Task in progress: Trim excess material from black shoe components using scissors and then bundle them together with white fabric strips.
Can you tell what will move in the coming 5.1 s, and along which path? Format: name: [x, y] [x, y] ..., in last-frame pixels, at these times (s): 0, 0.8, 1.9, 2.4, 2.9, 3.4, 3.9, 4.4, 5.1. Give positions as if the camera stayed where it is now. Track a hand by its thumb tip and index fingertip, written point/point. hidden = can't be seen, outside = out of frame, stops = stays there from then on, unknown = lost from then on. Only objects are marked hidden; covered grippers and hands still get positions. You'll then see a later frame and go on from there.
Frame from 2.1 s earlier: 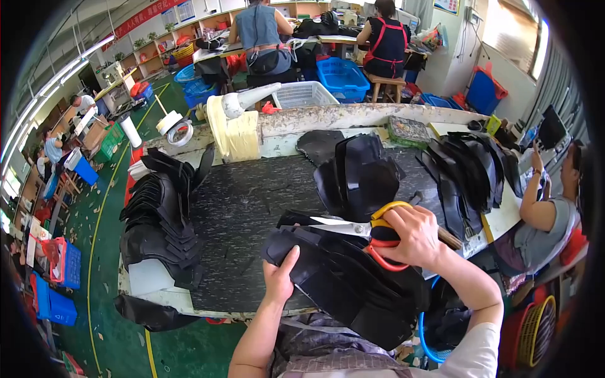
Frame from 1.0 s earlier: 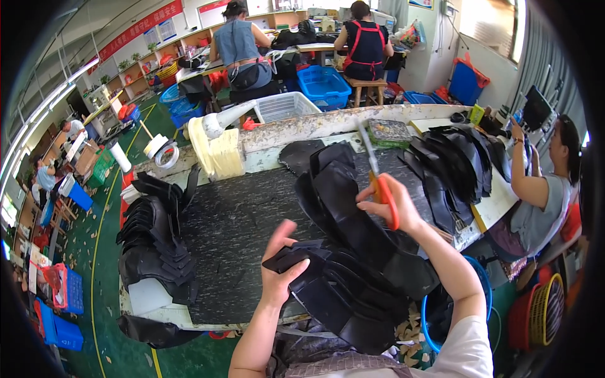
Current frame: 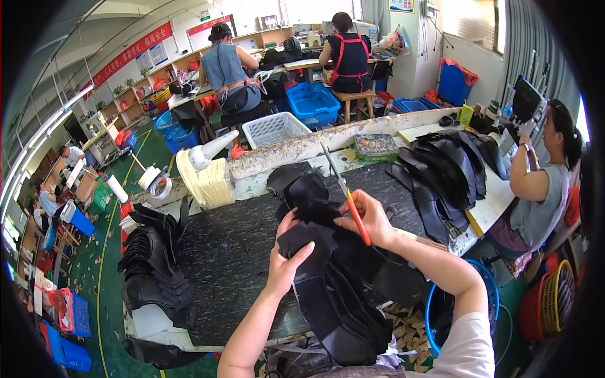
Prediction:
scissors with red and yellow handles: [348, 197] [349, 231] [326, 189] [315, 225] [336, 234] [334, 230] [329, 228] [323, 217] [370, 284]
stack of black shoe pieces: [336, 302] [328, 306] [324, 294] [319, 297] [309, 303] [310, 300] [313, 302] [319, 299] [254, 279]
left hand: [309, 242]/[298, 217] [297, 268]/[297, 258] [291, 245]/[288, 230] [279, 260]/[266, 233] [271, 271]/[269, 265] [269, 272]/[266, 266] [277, 272]/[277, 268] [282, 275]/[280, 270] [306, 337]/[308, 315]
right hand: [336, 221]/[345, 208] [359, 244]/[367, 219] [319, 210]/[335, 194] [309, 238]/[324, 227] [344, 247]/[355, 224] [340, 242]/[351, 219] [333, 246]/[344, 219] [325, 234]/[334, 206] [360, 308]/[380, 290]

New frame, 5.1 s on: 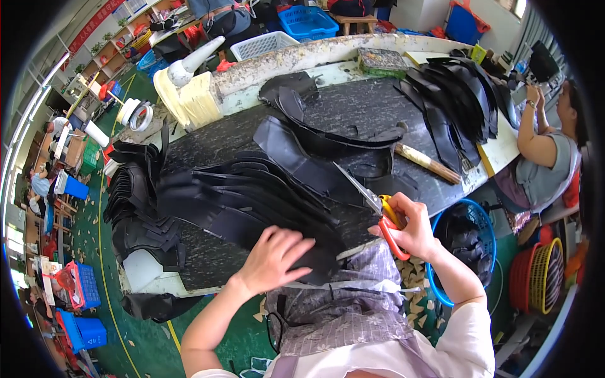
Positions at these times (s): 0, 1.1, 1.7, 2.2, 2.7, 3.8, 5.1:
scissors with red and yellow handles: [380, 208] [365, 263] [350, 253] [372, 265] [370, 256] [359, 252] [372, 247]
left hand: [308, 271]/[309, 243] [305, 257]/[302, 243] [304, 259]/[300, 241] [317, 249]/[314, 224] [314, 255]/[309, 231] [312, 251]/[305, 227] [322, 237]/[318, 218]
right hand: [369, 236]/[392, 216] [361, 282]/[379, 260] [349, 268]/[368, 250] [366, 282]/[385, 264] [371, 272]/[387, 249] [353, 268]/[377, 248] [368, 264]/[389, 242]

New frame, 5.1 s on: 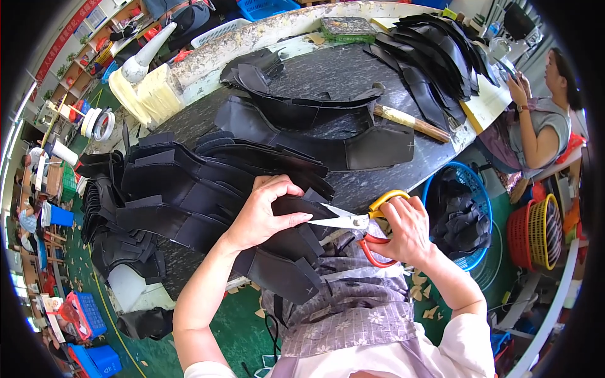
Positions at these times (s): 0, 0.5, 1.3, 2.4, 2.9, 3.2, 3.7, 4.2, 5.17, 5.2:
scissors with red and yellow handles: [365, 223] [360, 215] [381, 228] [360, 213] [344, 164] [340, 173] [377, 204] [377, 215] [365, 209] [363, 207]
stack of black shoe pieces: [222, 194] [220, 194] [214, 196] [208, 193] [204, 190] [209, 191] [218, 200] [220, 195] [217, 189] [217, 189]
left hand: [307, 220]/[299, 200] [304, 219]/[294, 197] [303, 206]/[296, 179] [303, 214]/[293, 188] [303, 198]/[295, 196] [300, 194]/[300, 164] [314, 217]/[311, 194] [309, 218]/[302, 195] stops
right hand: [363, 242]/[383, 215] [362, 232]/[381, 210] [378, 243]/[395, 224] [359, 229]/[378, 212] [324, 195]/[347, 172] [320, 208]/[337, 191] [379, 226]/[393, 193] [381, 231]/[397, 207] [369, 227]/[387, 204] [367, 224]/[384, 201]

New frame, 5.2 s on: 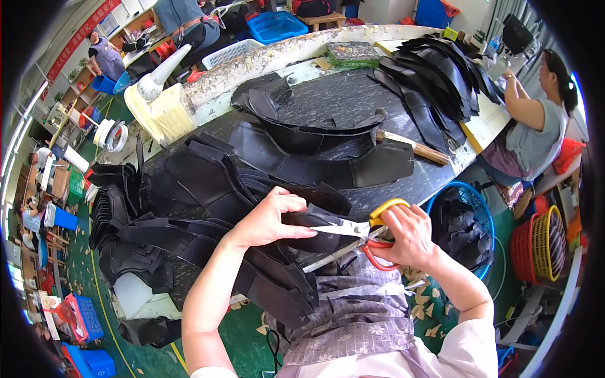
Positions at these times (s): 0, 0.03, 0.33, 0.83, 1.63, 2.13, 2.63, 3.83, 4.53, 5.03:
scissors with red and yellow handles: [366, 230] [364, 228] [370, 228] [385, 232] [380, 217] [372, 221] [375, 224] [416, 208] [402, 226] [392, 219]
black leather shoe piece: [321, 170] [321, 170] [321, 170] [321, 170] [321, 170] [321, 170] [321, 170] [290, 200] [289, 192] [288, 191]
left hand: [310, 241]/[305, 219] [310, 241]/[305, 220] [311, 241]/[305, 218] [317, 241]/[308, 226] [310, 226]/[307, 202] [308, 227]/[305, 204] [312, 224]/[307, 204] [351, 226]/[352, 208] [340, 227]/[349, 207] [344, 224]/[352, 203]
right hand: [370, 246]/[386, 225] [367, 244]/[384, 222] [373, 245]/[389, 221] [381, 251]/[396, 234] [387, 232]/[399, 205] [376, 237]/[388, 208] [373, 243]/[391, 220] [399, 233]/[417, 211] [405, 244]/[421, 216] [392, 239]/[410, 216]

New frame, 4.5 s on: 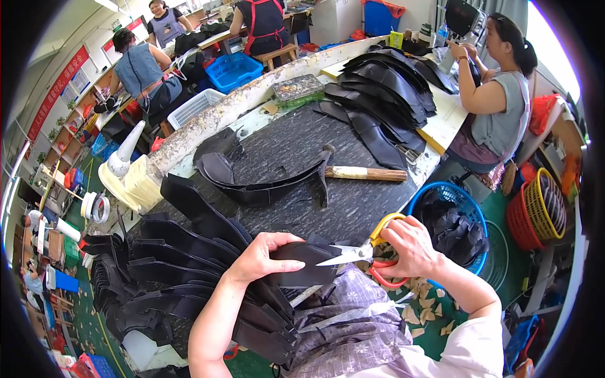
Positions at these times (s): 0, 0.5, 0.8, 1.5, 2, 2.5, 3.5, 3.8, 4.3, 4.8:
scissors with red and yellow handles: [368, 252] [356, 248] [355, 223] [395, 248] [327, 201] [317, 197] [292, 195] [243, 201] [225, 249] [78, 286]
stack of black shoe pieces: [208, 269] [208, 269] [208, 269] [208, 269] [208, 269] [208, 269] [208, 269] [214, 282] [205, 287] [123, 299]
black leather shoe piece: [251, 246] [251, 245] [263, 243] [296, 255] [301, 251] [307, 250] [243, 247] [220, 259] hidden hidden
left hand: [302, 269]/[308, 248] [305, 265]/[310, 244] [321, 275]/[323, 251] [250, 208]/[223, 198] [251, 209]/[259, 212] [258, 211]/[266, 219] [230, 258]/[220, 264] [219, 311]/[188, 295] [236, 296]/[200, 266] [90, 311]/[96, 291]
right hand: [375, 268]/[384, 240] [360, 267]/[373, 242] [341, 261]/[347, 243] [373, 267]/[387, 261] [335, 220]/[347, 195] [322, 216]/[331, 190] [307, 212]/[311, 193] [252, 224]/[258, 210] [225, 267]/[234, 255] [86, 296]/[81, 268]

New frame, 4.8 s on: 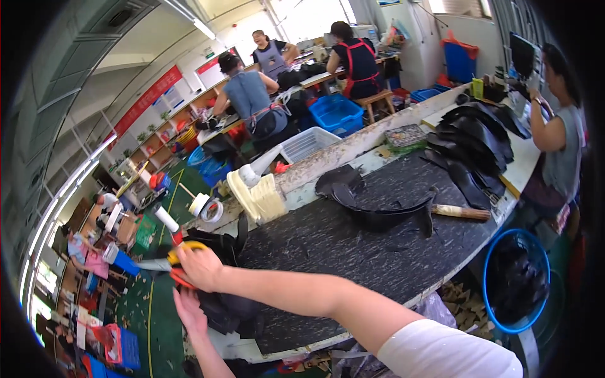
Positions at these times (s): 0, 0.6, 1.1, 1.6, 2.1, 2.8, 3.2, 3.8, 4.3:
scissors with red and yellow handles: [172, 265] [347, 213] [384, 293] [369, 202] [378, 207] [398, 228] [392, 232] [370, 201] [413, 227]
curved black leather shoe pieces: [378, 218] [400, 216] [377, 258] [384, 263] [388, 261] [390, 273] [396, 273] [404, 275] [397, 269]
left hand: [173, 290]/[184, 276] [279, 303]/[265, 285] [348, 221]/[348, 211] [350, 230]/[331, 216] [340, 233]/[341, 230] [342, 240]/[337, 229] [345, 244]/[347, 236] [358, 250]/[357, 246] [343, 245]/[344, 232]
right hand: [178, 275]/[182, 251] [353, 219]/[360, 202] [395, 286]/[392, 278] [361, 219]/[370, 203] [371, 213]/[378, 199] [396, 244]/[408, 216] [391, 249]/[402, 221] [365, 226]/[371, 210] [411, 244]/[423, 218]

